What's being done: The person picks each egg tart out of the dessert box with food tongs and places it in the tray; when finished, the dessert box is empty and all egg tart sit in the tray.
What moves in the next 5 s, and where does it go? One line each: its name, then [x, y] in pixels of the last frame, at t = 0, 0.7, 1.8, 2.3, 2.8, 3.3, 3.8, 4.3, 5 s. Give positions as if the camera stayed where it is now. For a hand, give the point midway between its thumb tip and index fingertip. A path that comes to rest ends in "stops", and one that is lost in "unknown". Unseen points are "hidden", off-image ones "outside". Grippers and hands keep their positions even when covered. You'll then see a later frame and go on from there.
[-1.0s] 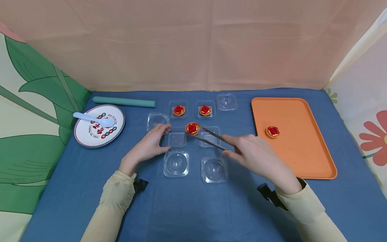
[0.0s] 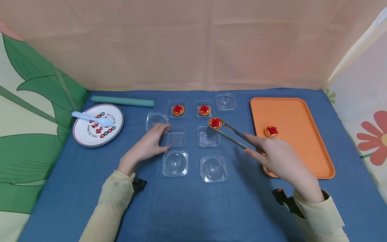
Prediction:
metal food tongs: [239, 139] [260, 139] [295, 145] [313, 149] [320, 153] [320, 155] [319, 154] [318, 154] [309, 146]
egg tart with red topping: [215, 123] [235, 121] [269, 122] [287, 127] [296, 131] stops
right hand: [241, 144] [260, 145] [293, 150] [312, 155] [320, 159] [322, 162] [322, 160] [322, 161] [309, 154]

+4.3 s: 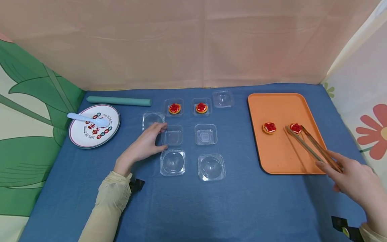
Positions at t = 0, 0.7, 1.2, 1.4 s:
metal food tongs: [317, 150] [307, 142] [263, 131] [240, 127]
left hand: [164, 136] [161, 124] [161, 108] [162, 109]
right hand: [321, 156] [307, 150] [263, 139] [242, 135]

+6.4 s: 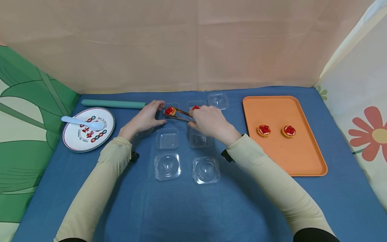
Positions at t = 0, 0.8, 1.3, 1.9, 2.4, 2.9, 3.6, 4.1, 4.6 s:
metal food tongs: [188, 117] [193, 118] [199, 121] [204, 129] [209, 131] [220, 139] [229, 145] [239, 153] [255, 162]
egg tart with red topping: [171, 112] [174, 110] [179, 112] [182, 118] [187, 120] [197, 126] [204, 129] [213, 136] [229, 141]
right hand: [188, 124] [194, 124] [199, 125] [206, 135] [212, 137] [223, 144] [232, 149] [242, 160] [256, 168]

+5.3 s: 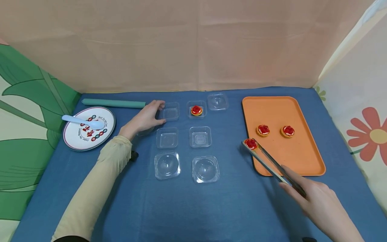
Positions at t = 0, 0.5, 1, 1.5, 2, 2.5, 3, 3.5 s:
metal food tongs: [277, 169] [290, 178] [292, 182] [292, 183] [292, 181] [291, 176] [278, 162] [249, 140]
egg tart with red topping: [251, 144] [263, 151] [267, 155] [268, 155] [267, 156] [267, 156] [267, 156] hidden
right hand: [276, 174] [288, 183] [291, 188] [291, 189] [292, 187] [292, 182] [278, 171] [254, 150]

